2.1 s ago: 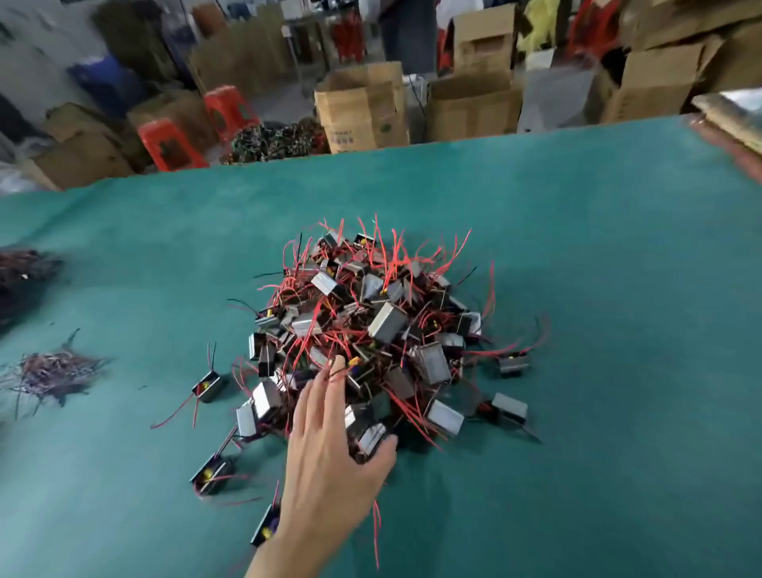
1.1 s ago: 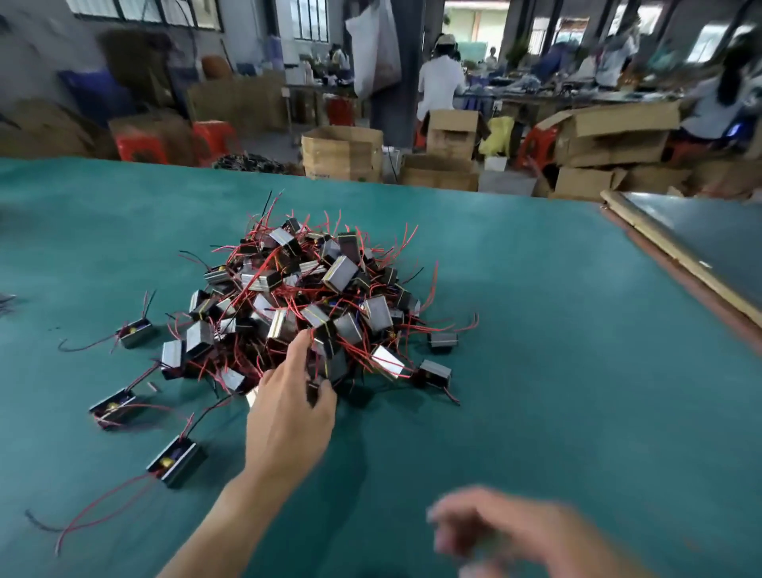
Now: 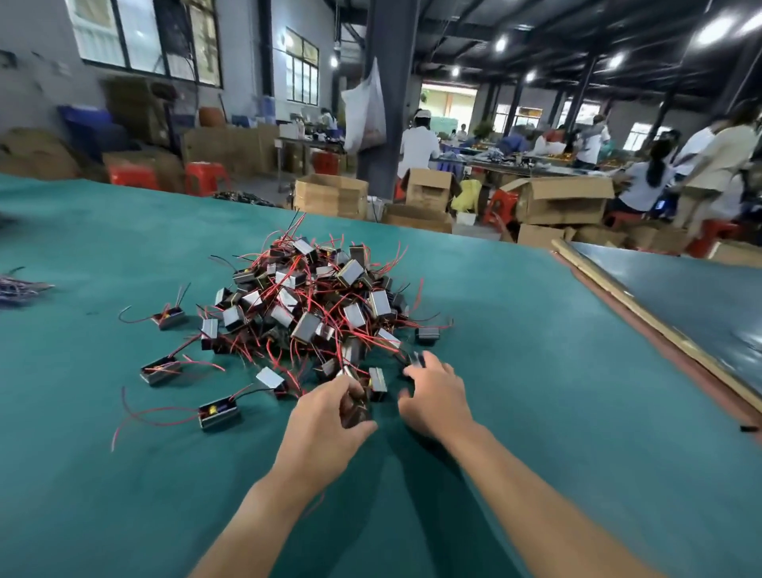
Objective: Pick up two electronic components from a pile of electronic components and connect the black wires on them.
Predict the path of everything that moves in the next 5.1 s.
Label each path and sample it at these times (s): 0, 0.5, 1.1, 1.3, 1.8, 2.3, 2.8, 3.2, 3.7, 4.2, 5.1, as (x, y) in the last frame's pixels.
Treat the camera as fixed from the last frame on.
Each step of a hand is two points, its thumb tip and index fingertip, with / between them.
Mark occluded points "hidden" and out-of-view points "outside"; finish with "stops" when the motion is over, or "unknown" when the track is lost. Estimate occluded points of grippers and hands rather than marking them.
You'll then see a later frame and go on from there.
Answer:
black and silver component with wires: (416, 361) (454, 407) (464, 429) (463, 463) (464, 467) (470, 454) (458, 467) (464, 452) (457, 468) (454, 492) (459, 491)
black and silver component with wires: (354, 403) (366, 425) (391, 455) (397, 468) (387, 456) (391, 458) (396, 478) (388, 476) (378, 474) (369, 492) (380, 500)
left hand: (376, 422)/(365, 401) (371, 431)/(377, 406) (404, 458)/(407, 449) (415, 448)/(403, 433) (394, 463)/(394, 456) (426, 458)/(427, 449) (410, 429)/(410, 449) (412, 441)/(414, 420) (398, 430)/(397, 432) (426, 452)/(412, 429) (411, 453)/(418, 450)
right hand: (406, 392)/(404, 377) (454, 416)/(455, 409) (440, 436)/(469, 427) (437, 486)/(463, 451) (457, 475)/(484, 469) (441, 453)/(451, 464) (454, 438)/(456, 451) (436, 455)/(435, 449) (437, 450)/(448, 463) (436, 466)/(433, 473) (452, 447)/(447, 467)

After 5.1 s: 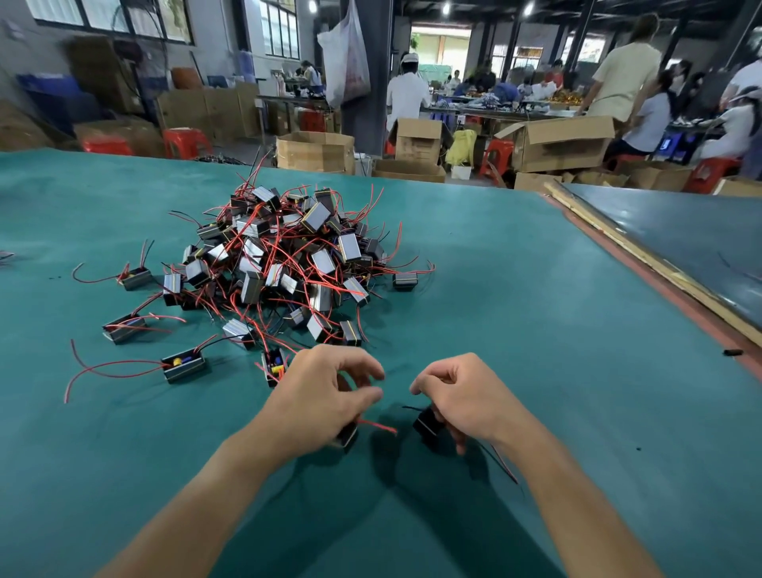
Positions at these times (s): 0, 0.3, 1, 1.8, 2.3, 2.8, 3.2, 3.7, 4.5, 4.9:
black and silver component with wires: (430, 425) (431, 433) (429, 429) (434, 417) (424, 418) (417, 425) (417, 428) (413, 425) (408, 427) (405, 430)
black and silver component with wires: (344, 436) (327, 445) (322, 453) hidden hidden hidden (327, 446) (325, 450) (330, 452) hidden
left hand: (377, 391)/(382, 386) (356, 371)/(384, 357) (345, 373)/(379, 360) (387, 382)/(376, 397) (392, 392)/(399, 392) (390, 387)/(384, 399) (394, 381)/(386, 391) (377, 376)/(386, 373) (395, 387)/(393, 401) (406, 392)/(406, 411)
right hand: (421, 383)/(417, 403) (410, 382)/(413, 400) (420, 437)/(402, 453) (407, 428)/(407, 436) (404, 385)/(409, 401) (398, 400)/(414, 408) (401, 397)/(405, 406) (406, 388)/(398, 377) (404, 373)/(401, 384) (401, 376)/(397, 388)

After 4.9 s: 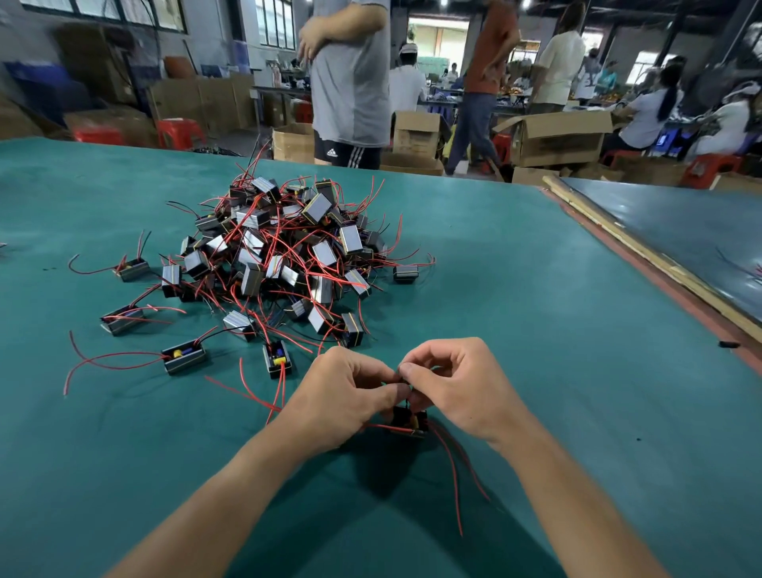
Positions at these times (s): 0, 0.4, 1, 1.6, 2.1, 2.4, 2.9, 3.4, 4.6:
left hand: (409, 383)/(409, 402) (400, 383)/(401, 403) (406, 396)/(406, 404) (401, 390)/(401, 404) (402, 393)/(402, 404) (404, 401)/(408, 404) (399, 382)/(401, 401) (405, 394)/(405, 403) (401, 387)/(399, 405)
right hand: (404, 367)/(400, 379) (406, 371)/(407, 371) (399, 378)/(400, 380) (403, 384)/(411, 395) (401, 388)/(412, 401) (409, 401)/(432, 405) (405, 384)/(401, 388) (404, 387)/(416, 405) (401, 388)/(413, 401)

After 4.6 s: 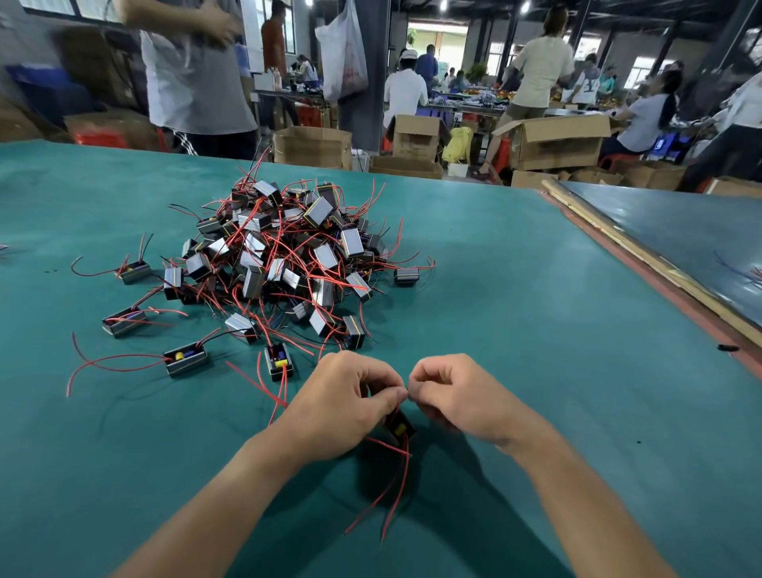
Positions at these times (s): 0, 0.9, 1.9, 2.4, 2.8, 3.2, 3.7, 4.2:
black and silver component with wires: (399, 425) (392, 426) (386, 421) (386, 422) (392, 425) (390, 424) (382, 415) (384, 417)
black and silver component with wires: hidden (328, 443) (324, 441) (322, 445) (342, 447) (331, 444) (323, 441) (321, 443)
left hand: (403, 390)/(401, 408) (398, 382)/(397, 404) (389, 379)/(393, 398) (389, 380)/(391, 398) (401, 389)/(399, 407) (400, 377)/(391, 395) (383, 367)/(380, 384) (371, 368)/(370, 372)
right hand: (403, 391)/(415, 404) (396, 392)/(407, 388) (393, 393)/(402, 385) (397, 382)/(399, 391) (407, 394)/(412, 398) (420, 359)/(415, 376) (381, 393)/(388, 404) (388, 409)/(389, 412)

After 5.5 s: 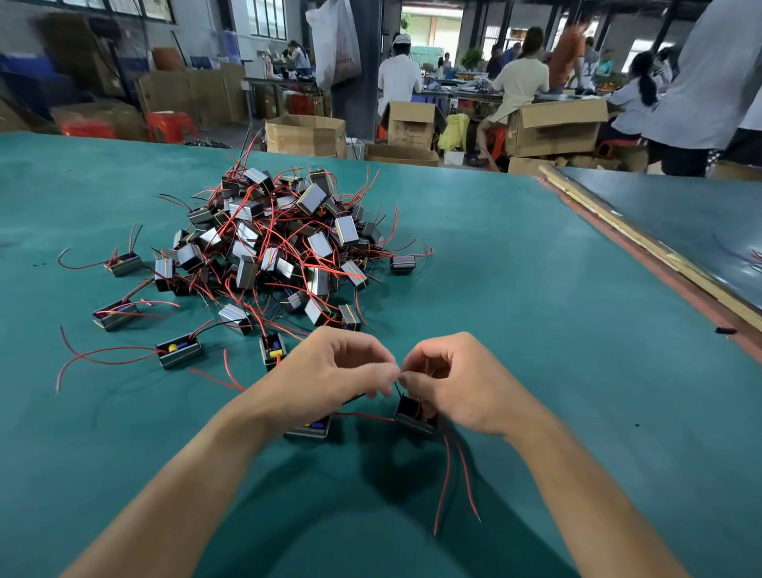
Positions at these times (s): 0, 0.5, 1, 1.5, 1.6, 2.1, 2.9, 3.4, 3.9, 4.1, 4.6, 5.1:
black and silver component with wires: (416, 415) (414, 415) (413, 418) (413, 417) (413, 417) (413, 415) (408, 413) (406, 410) (389, 409) stops
left hand: (401, 379)/(397, 386) (387, 379)/(390, 385) (380, 376)/(385, 370) (379, 381)/(378, 372) (379, 380)/(376, 372) (379, 389)/(380, 381) (378, 367)/(382, 376) (389, 371)/(390, 372) (383, 375)/(394, 372) (390, 392)/(403, 378) (395, 379)/(409, 372) (389, 378)/(398, 369)
right hand: (400, 377)/(403, 387) (399, 383)/(403, 391) (378, 389)/(401, 394) (379, 386)/(397, 389) (379, 387)/(396, 389) (397, 380)/(402, 394) (401, 383)/(396, 390) (395, 384)/(396, 391) (398, 375)/(399, 384) (390, 377)/(399, 384) (398, 374)/(400, 382) (395, 370)/(402, 373)

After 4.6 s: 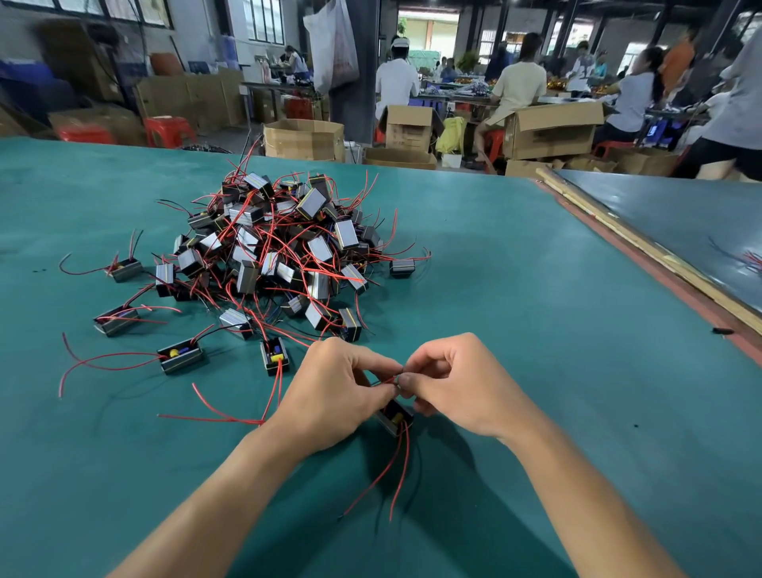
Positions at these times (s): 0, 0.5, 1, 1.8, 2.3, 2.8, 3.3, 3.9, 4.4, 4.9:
left hand: (398, 383)/(411, 376) (392, 382)/(400, 373) (390, 385)/(394, 372) (398, 388)/(396, 399) (389, 390)/(395, 397) (394, 391)/(397, 392) (388, 383)/(392, 392) (394, 388)/(401, 394) (391, 379)/(396, 388) (395, 378)/(397, 387)
right hand: (400, 378)/(403, 386) (398, 374)/(405, 377) (404, 377)/(408, 384) (397, 377)/(400, 385) (396, 380)/(391, 382) (403, 382)/(404, 397) (397, 374)/(398, 385) (404, 389)/(410, 405) (403, 376)/(410, 390) (402, 377)/(405, 389)

